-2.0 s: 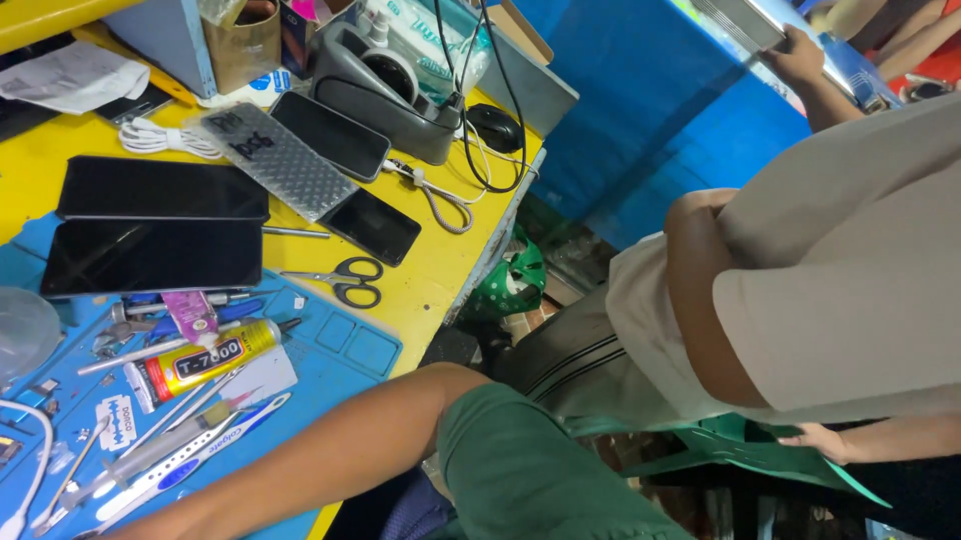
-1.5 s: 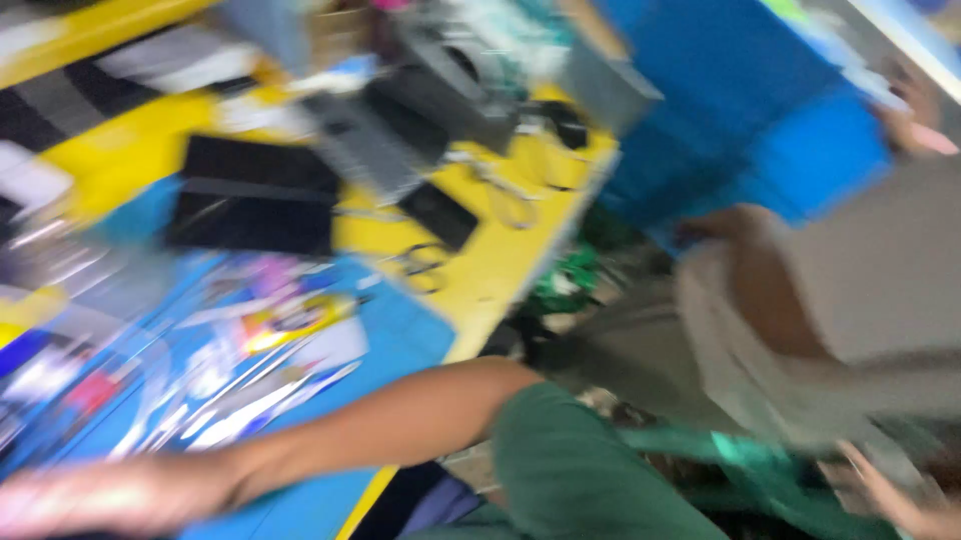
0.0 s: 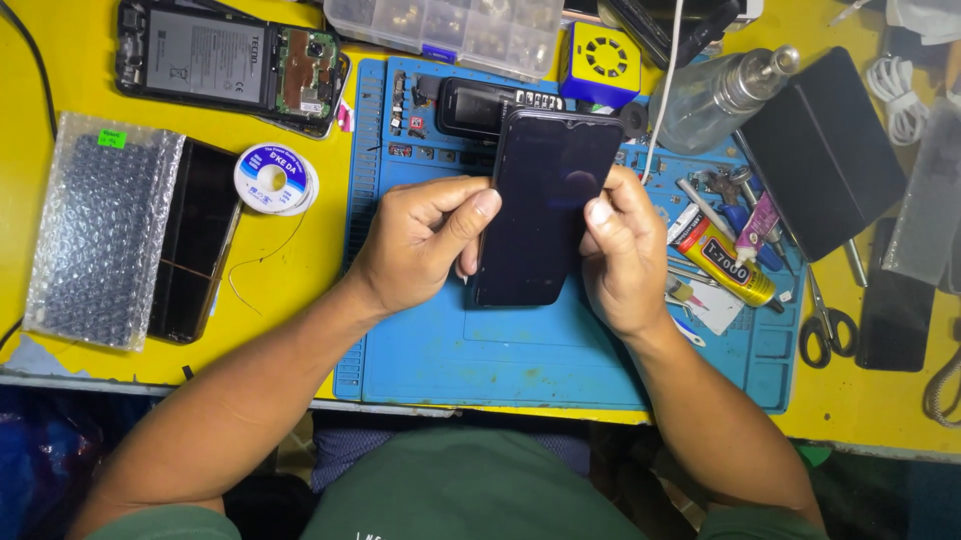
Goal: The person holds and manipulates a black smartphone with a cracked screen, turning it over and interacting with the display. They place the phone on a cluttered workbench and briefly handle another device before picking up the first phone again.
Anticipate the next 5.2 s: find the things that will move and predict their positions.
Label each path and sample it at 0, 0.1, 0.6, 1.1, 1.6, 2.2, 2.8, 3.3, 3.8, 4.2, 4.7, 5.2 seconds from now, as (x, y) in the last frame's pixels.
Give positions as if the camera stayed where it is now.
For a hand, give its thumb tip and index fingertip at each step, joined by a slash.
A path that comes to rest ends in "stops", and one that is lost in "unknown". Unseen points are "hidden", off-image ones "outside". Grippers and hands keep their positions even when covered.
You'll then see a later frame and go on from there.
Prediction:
black smartphone with cracked screen: (538, 207) (542, 207) (532, 198) (535, 203) (539, 207) (540, 213) (543, 213) (538, 206) (525, 192) stops
left hand: (487, 196)/(510, 195) (486, 195)/(509, 195) (476, 186)/(500, 192) (478, 189)/(500, 199) (482, 197)/(504, 202) (487, 201)/(508, 207) (487, 203)/(508, 208) (478, 195)/(502, 197) (461, 183)/(490, 182) (463, 186)/(490, 192) stops
right hand: (605, 201)/(583, 177) (609, 201)/(579, 173) (563, 226)/(564, 169) (559, 222)/(569, 172) (576, 213)/(570, 166) (580, 212)/(572, 178) (579, 215)/(572, 181) (566, 230)/(565, 176) (510, 291)/(520, 194) (506, 284)/(520, 192) (506, 282)/(521, 195) (516, 282)/(524, 195)

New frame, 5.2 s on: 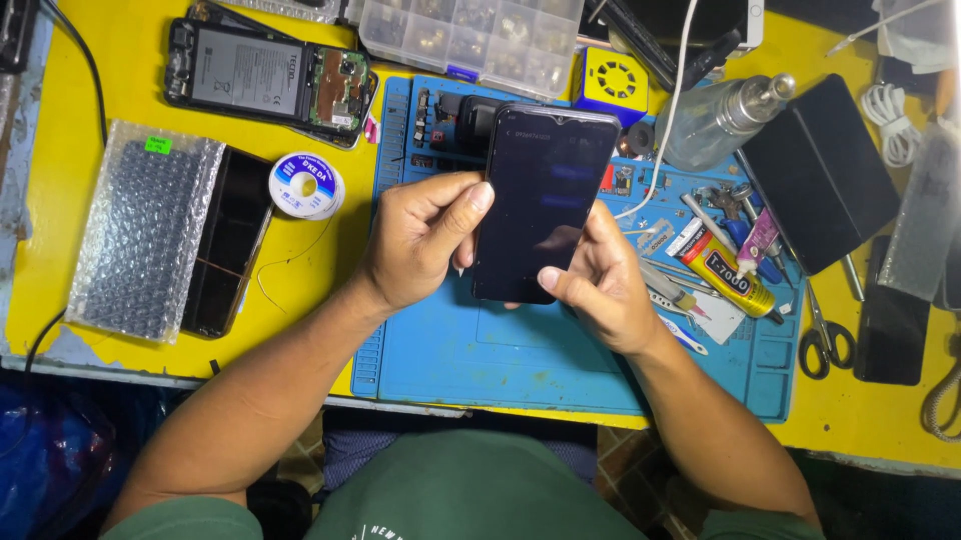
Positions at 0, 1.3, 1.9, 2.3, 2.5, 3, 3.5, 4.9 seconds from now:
black smartphone with cracked screen: (539, 204) (548, 201) (550, 186) (553, 183) (550, 184) (549, 177) (558, 185) (559, 192)
left hand: (482, 191)/(503, 203) (482, 195)/(505, 196) (485, 188)/(508, 210) (488, 193)/(506, 226) (489, 193)/(506, 225) (512, 197)/(530, 177) (497, 199)/(525, 186) (495, 198)/(524, 187)
right hand: (530, 282)/(539, 201) (594, 213)/(522, 201) (592, 200)/(523, 199) (593, 196)/(526, 193) (590, 203)/(528, 196) (590, 214)/(530, 193) (554, 229)/(536, 214) (578, 220)/(551, 193)

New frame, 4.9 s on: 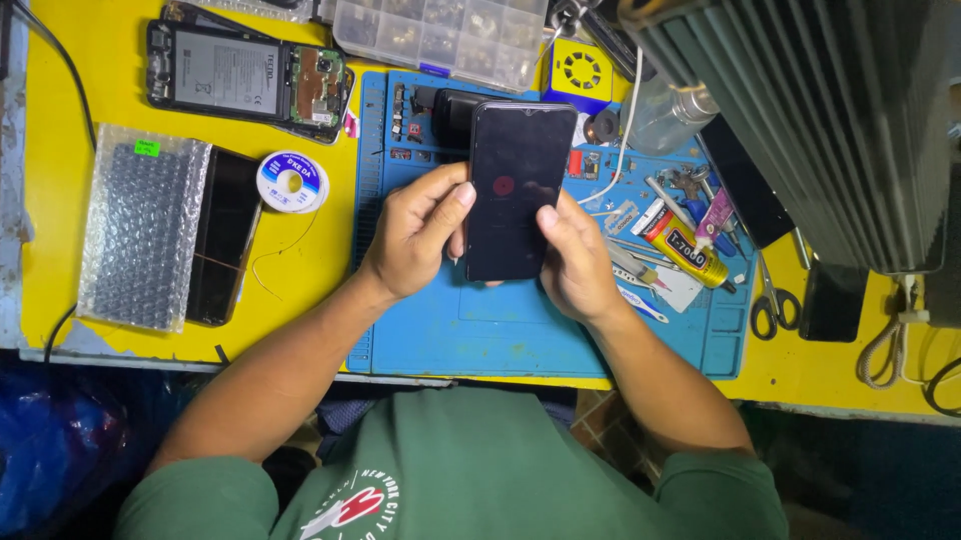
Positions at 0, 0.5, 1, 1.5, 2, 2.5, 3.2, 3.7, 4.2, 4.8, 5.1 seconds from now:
black smartphone with cracked screen: (518, 191) (600, 165) (648, 181) (682, 141) (667, 144) (651, 156) stops
bubble wrap pouch with green sticker: (143, 228) (143, 228) (143, 228) (143, 228) (153, 195) (172, 220) (175, 233) stops
solder wire spool with blue and white label: (291, 181) (291, 181) (291, 181) (291, 181) (291, 181) (291, 181) (291, 181) (281, 171) (339, 261) (395, 249) (422, 288)
left hand: (467, 189)/(494, 177) (465, 182)/(491, 160) (463, 172)/(485, 157) (394, 230)/(412, 215) (198, 244)/(79, 184) (221, 279)/(68, 220) outside (69, 251)/(70, 239) (310, 291)/(315, 215) (421, 281)/(395, 223) (409, 325)/(410, 255)
right hand: (544, 206)/(519, 180) (652, 177)/(633, 155) (720, 163)/(714, 155) (709, 154)/(722, 146) (709, 163)/(705, 143) (644, 269)/(639, 261) (516, 423)/(525, 427) (308, 218)/(289, 193) (344, 290)/(335, 272) (432, 336)/(416, 335) (441, 283)/(439, 276)

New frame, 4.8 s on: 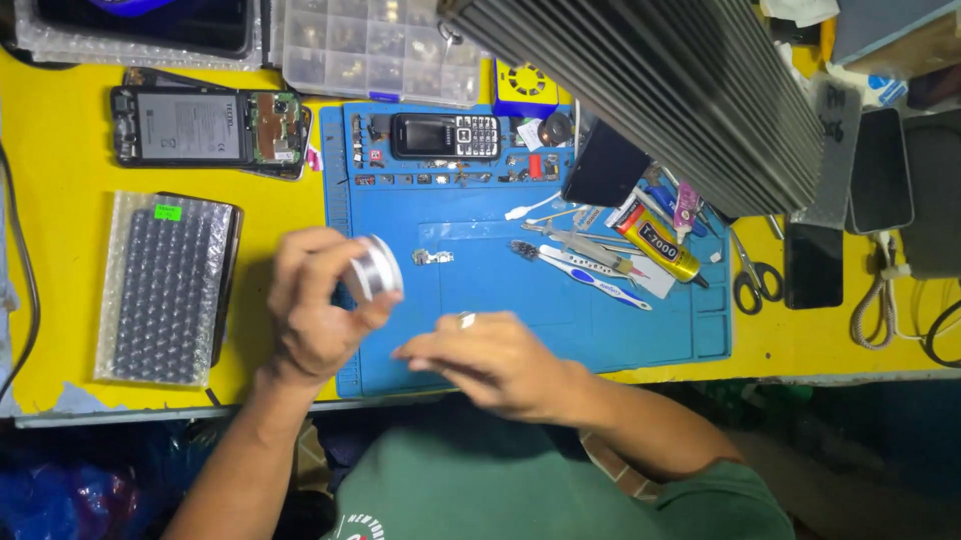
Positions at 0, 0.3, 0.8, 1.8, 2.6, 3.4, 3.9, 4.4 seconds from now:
black phone bound with a rubber band: (227, 282) (227, 282) (227, 282) (227, 282) (201, 259) (346, 291) (388, 333) (395, 342)
bubble wrap pouch with green sticker: (162, 288) (162, 288) (162, 288) (176, 252) (96, 268) stops
solder wire spool with blue and white label: (372, 272) (400, 305) (414, 227) (327, 39) (327, 39) hidden hidden hidden
small silver phone part: (432, 256) (432, 256) (432, 258) (432, 260) (421, 213) stops
left hand: (400, 299)/(369, 246) (389, 341)/(386, 275) (444, 249)/(409, 210) (189, 287)/(90, 241) (244, 290)/(145, 236) (370, 326)/(315, 245) (392, 372)/(394, 288) (395, 383)/(407, 299)
right hand: (416, 350)/(400, 352) (422, 298)/(419, 292) (464, 283)/(437, 266) (430, 276)/(427, 258) (362, 313)/(357, 308) (397, 302)/(373, 282) (417, 301)/(398, 297) (429, 300)/(410, 307)

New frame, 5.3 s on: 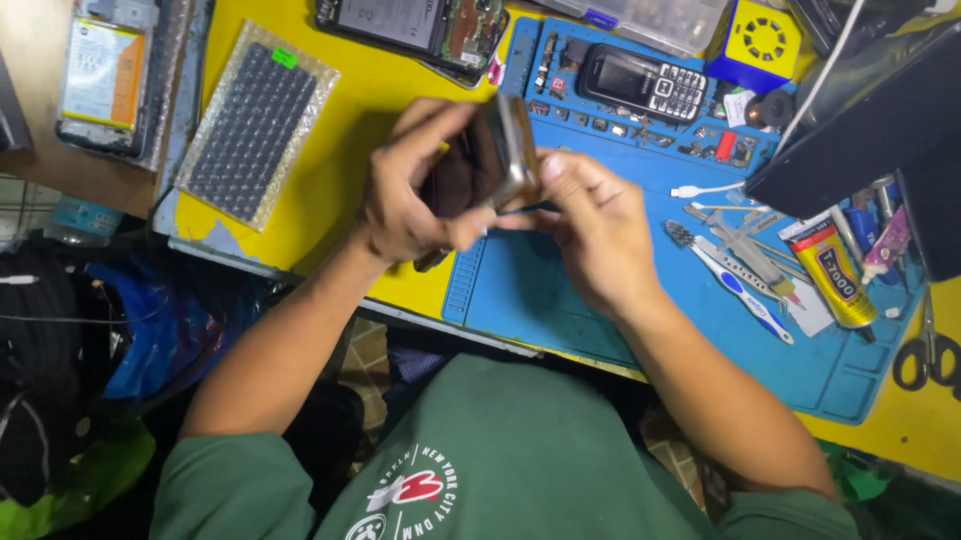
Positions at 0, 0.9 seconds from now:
black phone bound with a rubber band: (483, 168) (438, 181)
left hand: (487, 222)/(482, 109) (461, 161)/(438, 118)
right hand: (537, 175)/(517, 175) (466, 246)/(466, 235)

